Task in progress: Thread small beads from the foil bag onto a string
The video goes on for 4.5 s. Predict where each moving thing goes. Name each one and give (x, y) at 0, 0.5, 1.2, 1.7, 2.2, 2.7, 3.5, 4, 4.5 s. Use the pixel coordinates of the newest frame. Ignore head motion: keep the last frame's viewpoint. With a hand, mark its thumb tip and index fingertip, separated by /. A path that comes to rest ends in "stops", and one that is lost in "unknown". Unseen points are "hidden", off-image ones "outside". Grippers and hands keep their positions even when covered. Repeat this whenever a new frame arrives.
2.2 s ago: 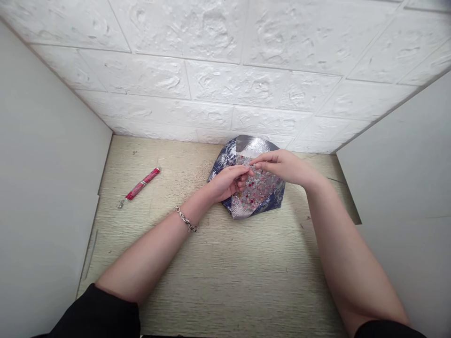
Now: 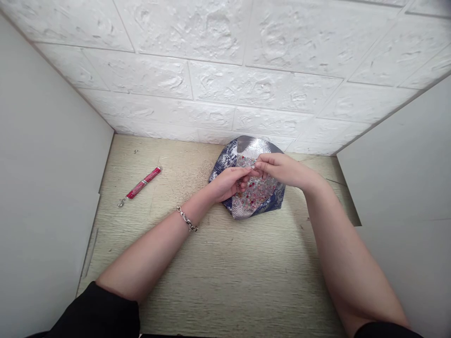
thin string with small beads: (252, 170) (260, 167) (264, 166) (257, 169) (253, 173) (249, 168) stops
left hand: (252, 168)/(259, 175) (242, 157)/(259, 170) (242, 158)/(259, 171) (244, 166)/(254, 180) (253, 171)/(256, 178) (250, 165)/(254, 170) stops
right hand: (256, 165)/(260, 174) (262, 157)/(260, 166) (268, 149)/(265, 155) (259, 163)/(257, 168) (259, 168)/(253, 172) (264, 176)/(258, 181) (259, 169)/(257, 175) (261, 178)/(259, 182) (259, 178)/(260, 185)

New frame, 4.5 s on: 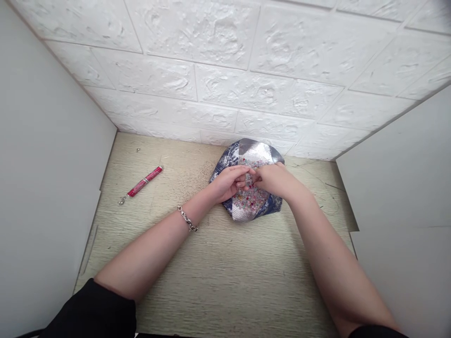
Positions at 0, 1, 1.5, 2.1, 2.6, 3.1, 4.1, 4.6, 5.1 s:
right hand: (260, 181)/(260, 187) (256, 165)/(254, 166) (256, 168)/(254, 168) (255, 168)/(254, 168) (255, 168)/(254, 168) (255, 168)/(254, 168) (253, 170)/(252, 171) (252, 170)/(253, 173) (258, 165)/(256, 170)

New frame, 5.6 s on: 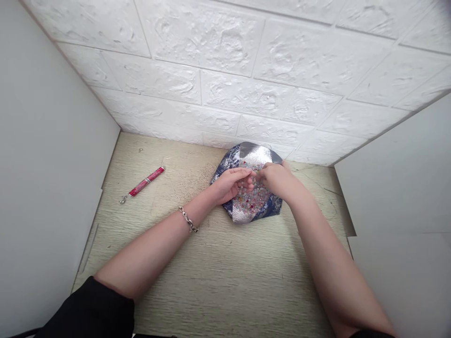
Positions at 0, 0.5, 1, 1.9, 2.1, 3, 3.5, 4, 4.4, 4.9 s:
right hand: (266, 178)/(259, 183) (261, 178)/(259, 184) (261, 172)/(258, 175) (257, 171)/(253, 171) (257, 169)/(253, 168) (259, 170)/(254, 168) (256, 171)/(253, 169) (257, 169)/(254, 169) (256, 172)/(252, 171) (255, 171)/(251, 175)

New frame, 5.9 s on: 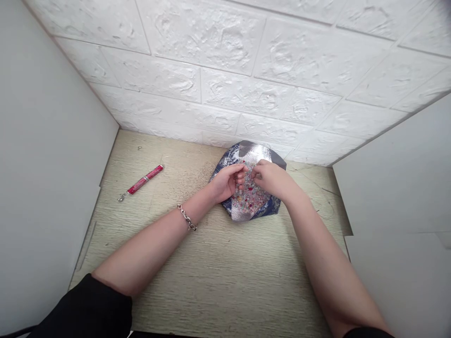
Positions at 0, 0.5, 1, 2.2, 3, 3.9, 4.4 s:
left hand: (244, 166)/(246, 172) (245, 166)/(247, 172) (245, 166)/(247, 172) (248, 168)/(252, 174) (249, 169)/(252, 176) stops
right hand: (257, 178)/(253, 181) (255, 179)/(254, 183) (255, 170)/(258, 175) (252, 181)/(251, 184) (255, 170)/(252, 172) (255, 167)/(254, 166) (255, 168)/(254, 166)

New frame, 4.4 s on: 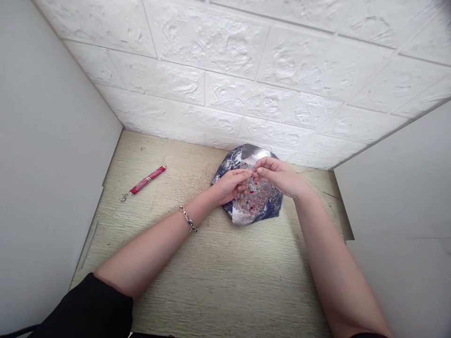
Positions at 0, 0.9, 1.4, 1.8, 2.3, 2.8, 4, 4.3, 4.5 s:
left hand: (253, 173)/(257, 178) (253, 173)/(257, 178) (253, 173)/(253, 180) (247, 167)/(255, 176) (245, 166)/(257, 176) (250, 170)/(254, 174) (245, 167)/(248, 171) stops
right hand: (258, 170)/(256, 168) (257, 171)/(256, 169) (254, 174)/(255, 174) (255, 172)/(256, 175) (258, 166)/(258, 171) (259, 173)/(259, 180) (264, 181)/(249, 173) (264, 181)/(253, 177) (262, 179)/(252, 179)

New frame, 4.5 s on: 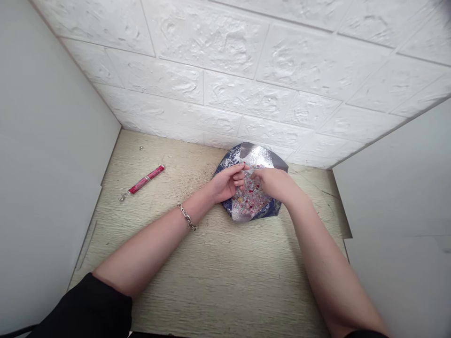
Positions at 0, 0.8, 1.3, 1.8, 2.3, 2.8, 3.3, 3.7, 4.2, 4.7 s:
thin string with small beads: (246, 167) (246, 168) (253, 172) stops
left hand: (244, 165)/(248, 170) (245, 166)/(249, 172) (253, 172)/(256, 176) (256, 176)/(256, 180) (255, 174)/(256, 180) (254, 174)/(252, 181) stops
right hand: (261, 178)/(252, 178) (256, 180)/(255, 185) (260, 171)/(257, 171) (257, 170)/(254, 169) (257, 173)/(254, 174) (257, 172)/(254, 173) (257, 173)/(253, 173) (257, 173)/(254, 173) (255, 172)/(253, 172) (255, 174)/(254, 177)

